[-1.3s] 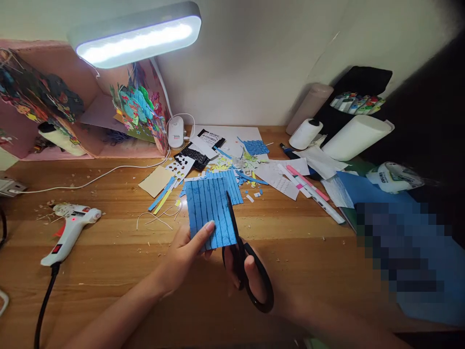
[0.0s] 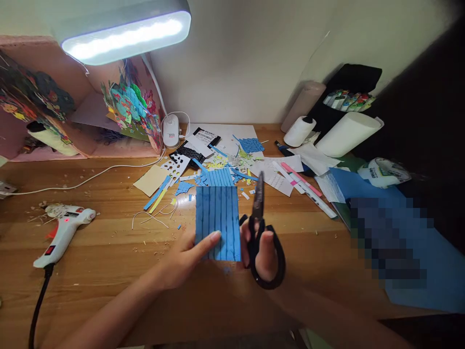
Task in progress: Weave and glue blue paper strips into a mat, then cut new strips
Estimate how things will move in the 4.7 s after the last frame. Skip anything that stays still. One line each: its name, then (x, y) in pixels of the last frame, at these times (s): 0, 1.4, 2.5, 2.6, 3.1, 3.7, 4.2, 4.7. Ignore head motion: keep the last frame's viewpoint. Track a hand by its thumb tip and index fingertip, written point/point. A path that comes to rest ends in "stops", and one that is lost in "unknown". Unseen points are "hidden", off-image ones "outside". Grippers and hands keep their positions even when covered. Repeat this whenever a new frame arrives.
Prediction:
black scissors: (259, 233) (275, 204) (235, 242) (235, 241) (237, 240) stops
blue lined paper square: (217, 223) (165, 183) stops
blue lined paper square: (219, 178) (221, 167) (188, 185) (190, 187) (191, 188) (199, 193) (202, 188) (201, 188)
left hand: (215, 227)/(214, 242) (213, 164)/(209, 165) (196, 199)/(190, 213) (199, 201)/(193, 215) (199, 201)/(193, 214) (204, 204)/(203, 213) (202, 208)/(203, 228) (205, 209)/(202, 228)
right hand: (276, 223)/(252, 236) (265, 198)/(257, 219) (247, 236)/(229, 261) (246, 235)/(229, 260) (239, 240)/(232, 260) (240, 240)/(231, 258) (242, 238)/(234, 254) (240, 240)/(233, 254)

